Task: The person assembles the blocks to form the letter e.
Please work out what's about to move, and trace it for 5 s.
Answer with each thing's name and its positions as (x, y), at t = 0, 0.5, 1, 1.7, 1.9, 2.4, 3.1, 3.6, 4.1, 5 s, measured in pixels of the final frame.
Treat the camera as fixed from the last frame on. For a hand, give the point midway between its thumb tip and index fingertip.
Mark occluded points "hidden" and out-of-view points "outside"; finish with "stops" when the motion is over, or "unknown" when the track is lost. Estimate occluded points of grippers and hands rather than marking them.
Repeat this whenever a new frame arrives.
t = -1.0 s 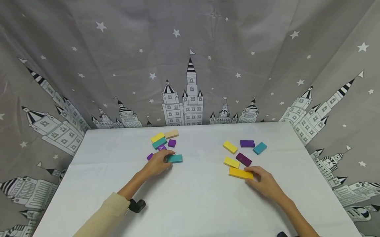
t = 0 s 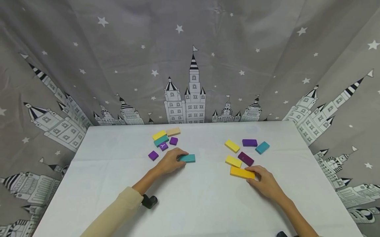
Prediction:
teal rectangular block: (188, 158) (187, 159) (188, 158) (191, 159) (192, 159) (193, 159) (197, 158) stops
long orange-yellow block: (242, 172) (230, 162) (214, 156) (210, 157) stops
left hand: (180, 158) (180, 158) (180, 158) (183, 158) (185, 158) (185, 158) (186, 159) (187, 166) unknown
right hand: (238, 174) (226, 162) (210, 155) (207, 157) (207, 157) (207, 157) (207, 157) (207, 157) (224, 157) (230, 163)

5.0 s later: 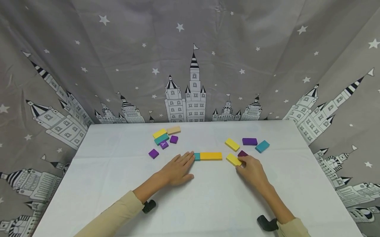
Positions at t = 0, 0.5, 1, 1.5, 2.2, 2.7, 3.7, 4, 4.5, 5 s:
short yellow block: (233, 160) (230, 150) (219, 144) stops
right hand: (230, 162) (225, 152) (215, 146) (214, 147) (215, 149) (216, 148) (235, 153) (239, 156) (241, 158) (242, 160)

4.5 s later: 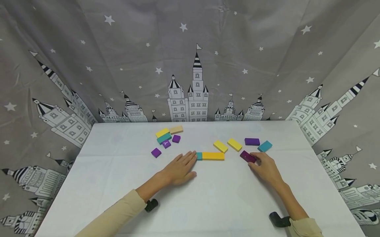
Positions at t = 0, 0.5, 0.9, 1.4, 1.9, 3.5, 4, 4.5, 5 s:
dark maroon block: (248, 157) (248, 158) (247, 156) (240, 148) (228, 142) (208, 138) stops
right hand: (243, 158) (244, 160) (243, 157) (236, 150) (224, 143) (204, 138) stops

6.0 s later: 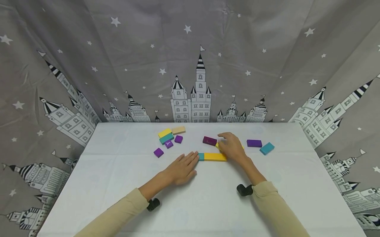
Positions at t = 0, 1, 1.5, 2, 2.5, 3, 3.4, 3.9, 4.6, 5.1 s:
short yellow block: (238, 146) (238, 146) (237, 146) (237, 146) (234, 143) (224, 136) (215, 134) (204, 134) (196, 136) (194, 138)
right hand: (212, 139) (230, 148) (233, 148) (233, 148) (231, 143) (222, 137) (212, 134) (200, 133) (193, 135) (191, 137)

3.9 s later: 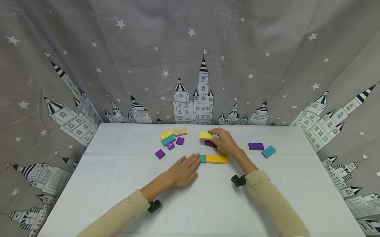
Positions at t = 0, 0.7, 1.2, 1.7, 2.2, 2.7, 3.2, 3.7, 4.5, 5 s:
short yellow block: (206, 136) (198, 138) (196, 140) stops
right hand: (202, 135) (195, 137) (192, 139) (192, 140) (193, 141) (193, 141) (194, 141) (200, 138) (216, 148) (215, 152)

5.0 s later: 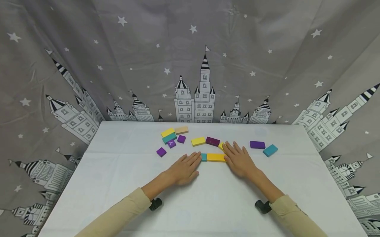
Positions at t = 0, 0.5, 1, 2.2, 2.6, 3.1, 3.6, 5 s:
short yellow block: (168, 132) (168, 132) (168, 132) (168, 132) (170, 131) (169, 131) (168, 130) (184, 144)

